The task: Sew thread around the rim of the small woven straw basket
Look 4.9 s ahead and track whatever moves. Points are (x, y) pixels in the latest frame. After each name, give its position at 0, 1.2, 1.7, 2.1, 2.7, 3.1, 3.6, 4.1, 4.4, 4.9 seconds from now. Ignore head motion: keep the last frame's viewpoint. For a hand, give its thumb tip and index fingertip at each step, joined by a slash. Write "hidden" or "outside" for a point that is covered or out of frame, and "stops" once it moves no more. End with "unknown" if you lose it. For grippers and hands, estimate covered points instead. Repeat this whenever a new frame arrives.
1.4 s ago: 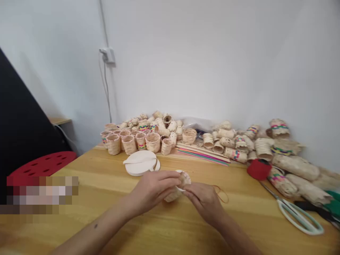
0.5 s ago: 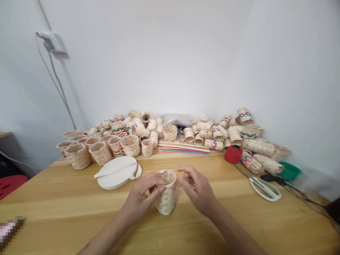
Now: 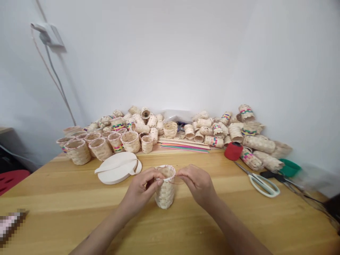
small woven straw basket with white rim: (165, 187) (167, 180) (168, 183) (171, 188) (166, 186) (163, 196) (147, 170) (150, 166) stops
red-orange thread with needle: (177, 181) (206, 178) (205, 179) (203, 179) (205, 178) (205, 183) (202, 180) (199, 177) (198, 175) (174, 167)
left hand: (163, 180)/(166, 183) (162, 189)/(165, 195) (166, 194)/(170, 199) (168, 198)/(170, 204) (166, 190)/(170, 196) (164, 183)/(167, 187) (148, 168)/(152, 169) (150, 171)/(154, 171) (151, 171)/(154, 161) (150, 171)/(156, 165)
right hand: (180, 175)/(175, 178) (176, 181)/(171, 189) (175, 183)/(173, 193) (173, 189)/(173, 199) (174, 184)/(172, 184) (167, 189)/(161, 191) unknown

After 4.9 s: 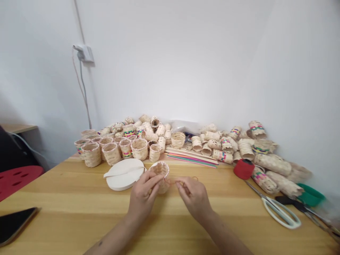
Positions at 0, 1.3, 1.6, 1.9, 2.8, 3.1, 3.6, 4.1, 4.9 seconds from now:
small woven straw basket with white rim: (160, 177) (157, 183) (167, 189) (169, 191) (171, 199) (172, 199) stops
red-orange thread with needle: (183, 180) hidden (190, 179) (177, 188) (190, 186) (195, 189) (183, 199) (187, 206) (186, 208)
left hand: (159, 181)/(165, 176) (155, 174)/(160, 168) (164, 187)/(171, 175) (165, 190)/(174, 177) (169, 189)/(172, 193) (169, 188)/(172, 193) (171, 190)/(174, 196) stops

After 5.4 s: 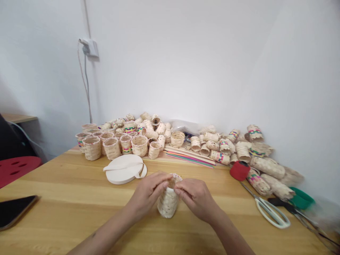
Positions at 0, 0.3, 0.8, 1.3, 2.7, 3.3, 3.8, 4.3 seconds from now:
red-orange thread with needle: (181, 200) (173, 190) (170, 190) (171, 188) (183, 193) (183, 202) (184, 204) (184, 207)
left hand: (167, 183)/(174, 180) (169, 187)/(167, 195) (167, 188)/(164, 193) (165, 181)/(171, 182) (171, 188)/(171, 193) (172, 192)/(172, 200) (172, 195)/(173, 202) (173, 196)/(173, 204)
right hand: (177, 190)/(174, 195) (176, 191)/(173, 195) (174, 193)/(171, 194) (175, 191)/(173, 195) (189, 176)/(181, 174) (185, 183)/(178, 190) (184, 186)/(179, 195) (179, 191)/(177, 199)

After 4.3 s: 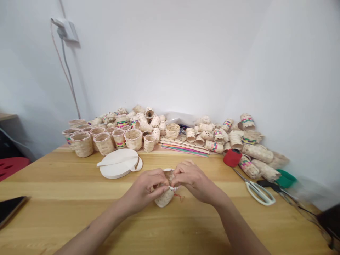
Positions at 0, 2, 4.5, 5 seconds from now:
small woven straw basket with white rim: (166, 188) (155, 167) (165, 190) (164, 189)
red-orange thread with needle: (179, 196) (180, 199) (201, 195) (181, 189)
left hand: (168, 186)/(168, 193) (155, 168)/(157, 171) (167, 186)/(167, 191) (166, 185)/(167, 192)
right hand: (174, 181)/(172, 188) (208, 191)/(205, 192) (259, 186)/(245, 181) (180, 180)/(172, 185)

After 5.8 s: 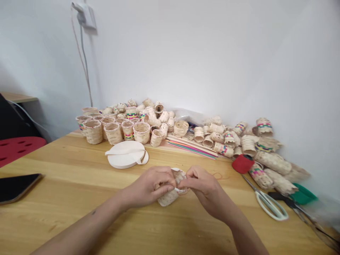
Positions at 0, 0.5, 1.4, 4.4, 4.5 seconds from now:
small woven straw basket with white rim: (172, 188) (171, 187) (169, 187) (166, 174) (167, 181)
red-orange thread with needle: (216, 176) (213, 175) (212, 175) hidden (230, 212)
left hand: (175, 187)/(175, 193) (176, 185)/(176, 192) (177, 183)/(178, 190) (166, 170)/(169, 173) (171, 176)/(174, 181)
right hand: (190, 181)/(178, 189) (189, 179)/(178, 189) (182, 179)/(181, 186) unknown

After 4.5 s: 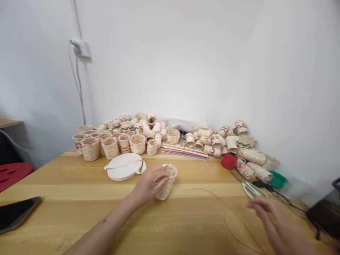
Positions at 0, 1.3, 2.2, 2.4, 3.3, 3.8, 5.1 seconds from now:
small woven straw basket with white rim: (166, 182) (168, 181) (171, 183) (172, 183) (171, 184) (166, 180) (137, 154)
red-orange thread with needle: (220, 200) (205, 171) (203, 169) (205, 169) (203, 169) (197, 168) hidden
left hand: (169, 177)/(172, 181) (168, 180)/(168, 185) (170, 184)/(171, 190) (171, 183)/(172, 189) (171, 184)/(172, 191) (168, 175)/(170, 178) (135, 153)/(137, 155)
right hand: (255, 207)/(250, 205) (179, 175)/(174, 180) (181, 177)/(177, 186) (179, 178)/(176, 186) (178, 179)/(178, 186) (175, 178)/(171, 179) unknown

